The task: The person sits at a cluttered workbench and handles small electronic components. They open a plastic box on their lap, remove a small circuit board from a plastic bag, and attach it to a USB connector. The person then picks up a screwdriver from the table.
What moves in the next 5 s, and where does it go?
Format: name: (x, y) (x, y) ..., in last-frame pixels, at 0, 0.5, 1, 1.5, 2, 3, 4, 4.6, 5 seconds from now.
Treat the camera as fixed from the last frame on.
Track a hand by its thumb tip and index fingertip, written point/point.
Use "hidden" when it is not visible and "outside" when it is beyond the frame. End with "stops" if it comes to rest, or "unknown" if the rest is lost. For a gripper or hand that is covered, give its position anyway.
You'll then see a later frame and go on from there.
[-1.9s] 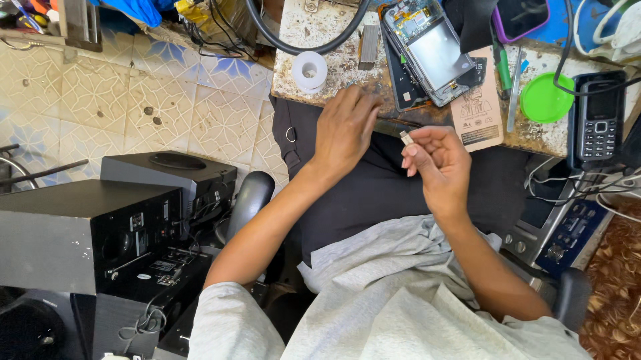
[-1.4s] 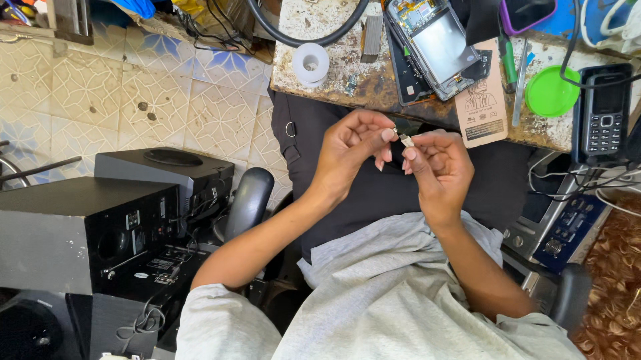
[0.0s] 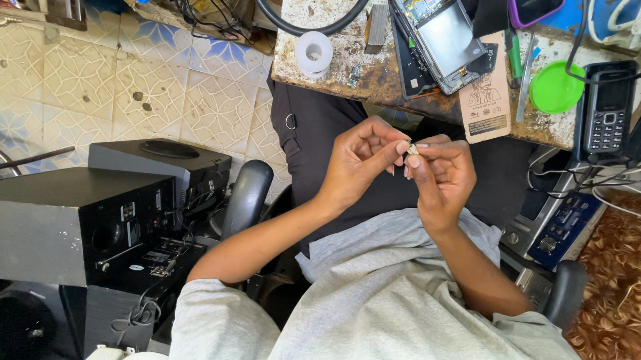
white USB connector with short cable stub: (413, 149) (414, 141) (405, 144) (406, 146) (405, 139) stops
left hand: (403, 146)/(404, 136) (397, 135)/(406, 129) (397, 134)/(400, 129) (400, 137)/(400, 136) (398, 132)/(400, 130) (386, 125)/(396, 136) (388, 126)/(395, 131) (392, 129)/(402, 130) (396, 138)/(402, 129)
right hand: (415, 155)/(422, 151) (420, 146)/(428, 142) (407, 149)/(412, 139) (408, 151)/(412, 143) (408, 144)/(411, 137) (407, 141)/(416, 138) (414, 144)/(421, 142) (420, 141)/(419, 131) (422, 140)/(419, 130)

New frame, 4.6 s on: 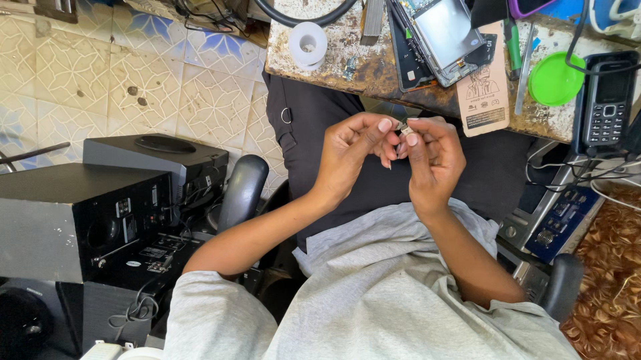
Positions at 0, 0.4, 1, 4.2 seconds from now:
white USB connector with short cable stub: (406, 130) (406, 130) (452, 110) (481, 80)
left hand: (388, 121)/(398, 123) (392, 131)/(398, 122) (392, 107)/(395, 96) (260, 43)/(260, 32)
right hand: (417, 134)/(415, 124) (418, 133)/(416, 123) (452, 110)/(456, 106) unknown

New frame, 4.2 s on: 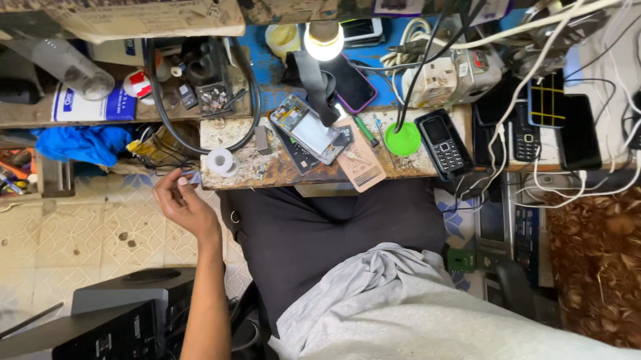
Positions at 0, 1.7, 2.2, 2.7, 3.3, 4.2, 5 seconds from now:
translucent plastic box of components: hidden hidden (441, 225) (316, 264) (314, 262) (318, 258) (318, 258)
black strip of components: hidden hidden (439, 226) (317, 262) (315, 259) stops
left hand: (180, 180)/(180, 173) (156, 191)/(160, 182) (201, 205)/(212, 198) (227, 199)/(238, 192) (226, 186)/(238, 181) (277, 191)/(280, 180) (243, 183)/(247, 174)

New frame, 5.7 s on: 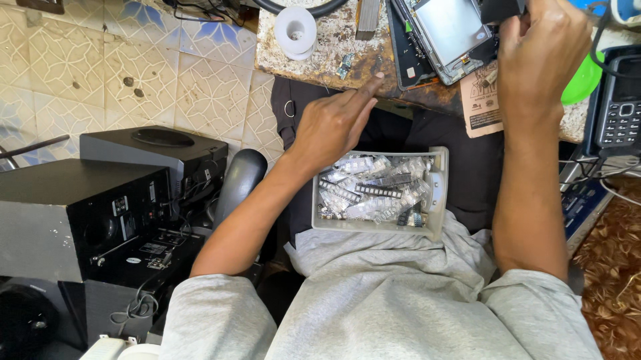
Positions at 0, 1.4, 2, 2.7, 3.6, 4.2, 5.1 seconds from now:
clear strip of connector parts: hidden (531, 58) (398, 140) (398, 137) (528, 80) (516, 85) (516, 85)
left hand: (372, 105)/(380, 77) (366, 103)/(376, 89) (386, 137)/(398, 131) (387, 137)/(398, 133) (371, 119)/(369, 127) (349, 154)/(351, 161) (372, 172)/(372, 167)
right hand: (524, 24)/(532, 31) (547, 73)/(541, 79) (416, 152)/(411, 156) (418, 150)/(413, 155) (545, 93)/(536, 106) (547, 123)/(543, 114) (388, 162)/(385, 152)

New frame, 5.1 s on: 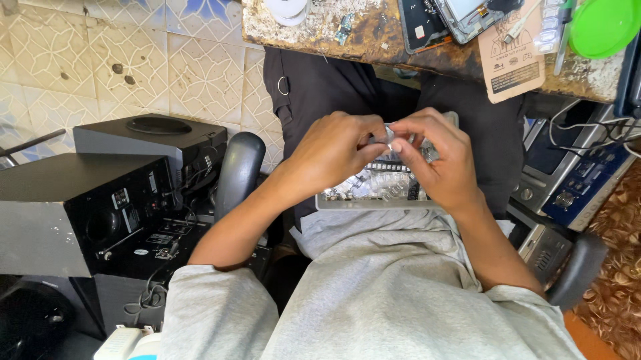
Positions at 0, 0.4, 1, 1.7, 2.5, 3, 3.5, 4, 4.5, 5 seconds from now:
short clear strip of connector parts: (389, 136) (405, 153) (409, 161) (408, 171) (400, 139) (382, 122) (371, 108) stops
left hand: (379, 147)/(378, 142) (412, 170)/(415, 163) (418, 183)/(417, 172) (415, 151)/(386, 182) (395, 127)/(409, 134) (375, 109)/(387, 115) (360, 93)/(373, 103) (363, 97)/(373, 108) stops
right hand: (396, 136)/(392, 125) (420, 156)/(420, 147) (429, 159)/(428, 156) (426, 157)/(424, 154) (454, 131)/(448, 132) (439, 125)/(436, 120) (394, 151)/(383, 139) (374, 187)/(360, 173) (378, 197)/(359, 185) (398, 167)/(366, 147)

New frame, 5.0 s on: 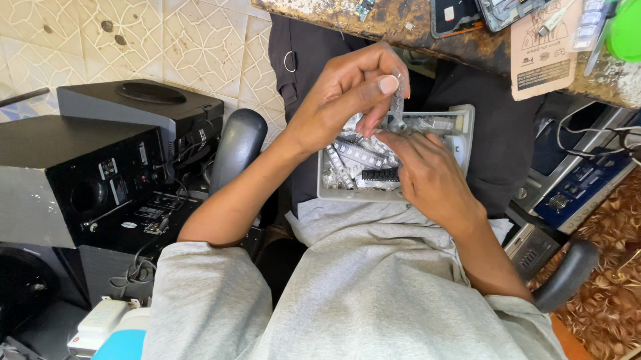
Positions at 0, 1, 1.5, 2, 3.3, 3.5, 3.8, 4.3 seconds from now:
short clear strip of connector parts: (397, 98) (391, 92) (392, 92) (393, 92) (389, 93) (386, 93) stops
left hand: (397, 82)/(401, 97) (391, 77)/(398, 93) (391, 77)/(398, 92) (392, 77)/(399, 91) (388, 76)/(396, 90) (386, 76)/(393, 92) stops
right hand: (409, 159)/(378, 135) (373, 185)/(374, 170) (389, 161)/(391, 142) (407, 177)/(383, 180) (376, 183)/(336, 183) (371, 180)/(344, 177) (391, 165)/(362, 166) (408, 175)/(376, 176)

